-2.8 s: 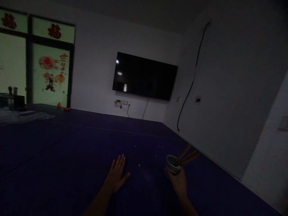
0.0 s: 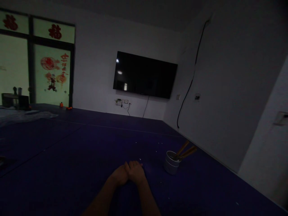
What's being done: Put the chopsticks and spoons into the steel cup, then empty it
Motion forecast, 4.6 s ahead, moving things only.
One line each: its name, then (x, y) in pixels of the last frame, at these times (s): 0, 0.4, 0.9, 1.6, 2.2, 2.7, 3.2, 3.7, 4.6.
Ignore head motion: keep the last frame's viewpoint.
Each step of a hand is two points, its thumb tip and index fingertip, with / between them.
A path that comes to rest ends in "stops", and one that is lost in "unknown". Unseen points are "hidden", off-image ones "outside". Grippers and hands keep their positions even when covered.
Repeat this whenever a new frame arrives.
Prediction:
steel cup: (172, 163) (172, 163) (172, 163) (172, 163) (175, 160) (172, 155) (131, 156) (124, 156) (101, 147)
bunch of wooden chopsticks: (185, 152) (185, 152) (185, 152) (185, 152) (185, 152) (184, 150) (139, 141) (131, 142) (105, 135)
bunch of white and metal spoons: hidden hidden hidden hidden hidden hidden (143, 150) (135, 151) (108, 140)
left hand: (131, 174)/(139, 167) (132, 174)/(140, 168) (132, 174)/(141, 170) (131, 172)/(140, 167) (125, 162)/(126, 165) (124, 162)/(127, 164) (133, 165)/(127, 148) (131, 161)/(124, 148) (107, 150)/(97, 140)
right hand: (128, 168)/(125, 163) (128, 167)/(126, 163) (128, 166)/(126, 163) (134, 165)/(128, 158) (167, 157)/(168, 149) (167, 159)/(166, 152) (135, 159)/(130, 156) (131, 163)/(125, 158) (130, 162)/(126, 157)

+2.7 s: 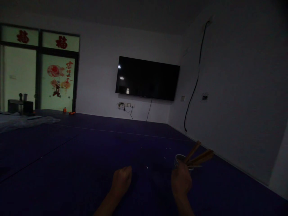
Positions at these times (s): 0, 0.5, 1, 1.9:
steel cup: (184, 163) (136, 164) (129, 165) (103, 153)
bunch of wooden chopsticks: (199, 157) (145, 146) (136, 147) (106, 139)
bunch of white and metal spoons: hidden (150, 157) (140, 158) (110, 146)
left hand: (128, 171)/(131, 174) (139, 175)/(131, 154) (136, 170)/(128, 154) (109, 157)/(98, 145)
right hand: (179, 168)/(176, 159) (141, 167)/(135, 163) (136, 173)/(129, 167) (135, 172)/(131, 166)

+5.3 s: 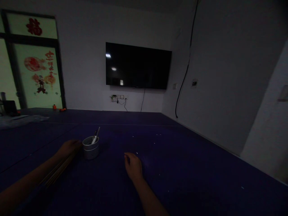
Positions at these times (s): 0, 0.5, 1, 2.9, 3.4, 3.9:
bunch of white and metal spoons: (95, 137) (96, 136) hidden hidden (96, 136) (79, 119)
left hand: (82, 142)/(80, 144) (99, 139)/(97, 138) unknown

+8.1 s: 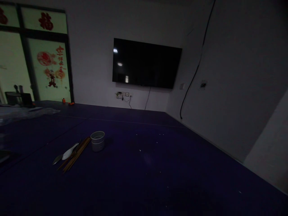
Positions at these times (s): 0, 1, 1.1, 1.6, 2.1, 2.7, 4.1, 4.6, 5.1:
bunch of wooden chopsticks: (76, 154) (76, 154) (76, 154) (76, 154) (76, 154) (76, 154) hidden hidden (68, 152)
bunch of white and metal spoons: (68, 153) (68, 153) (68, 153) (68, 153) (68, 153) (68, 153) hidden hidden (71, 144)

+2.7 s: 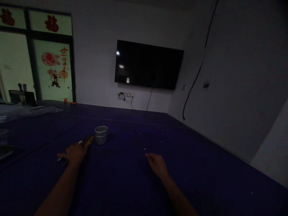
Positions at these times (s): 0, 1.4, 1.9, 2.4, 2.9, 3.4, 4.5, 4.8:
bunch of wooden chopsticks: (86, 144) hidden hidden (79, 140) (120, 149) (126, 160) (128, 152) (131, 152)
bunch of white and metal spoons: (68, 152) hidden hidden (76, 140) (120, 141) (127, 152) (124, 157) (121, 152)
right hand: (146, 154)/(149, 163) (146, 155)/(148, 164) (145, 154)/(148, 164) (145, 154)/(148, 163) (138, 146)/(134, 153) (127, 154)/(124, 156) unknown

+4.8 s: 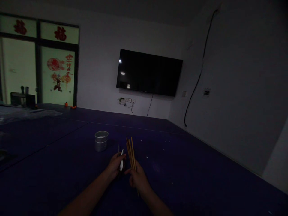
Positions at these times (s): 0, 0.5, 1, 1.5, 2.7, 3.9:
bunch of wooden chopsticks: (132, 160) (129, 170) (125, 172) (126, 173) (123, 176) (123, 176)
bunch of white and metal spoons: (122, 161) (122, 161) (120, 161) (119, 162) (135, 163) (137, 167)
left hand: (128, 153)/(125, 156) (128, 158)/(126, 158) (126, 159)/(125, 157) (124, 160)/(123, 156) (129, 150)/(138, 157) (133, 151)/(145, 164)
right hand: (129, 169)/(129, 158) (127, 172)/(124, 167) (127, 177)/(123, 174) (128, 178)/(122, 169) (130, 166)/(129, 160) (135, 171)/(133, 170)

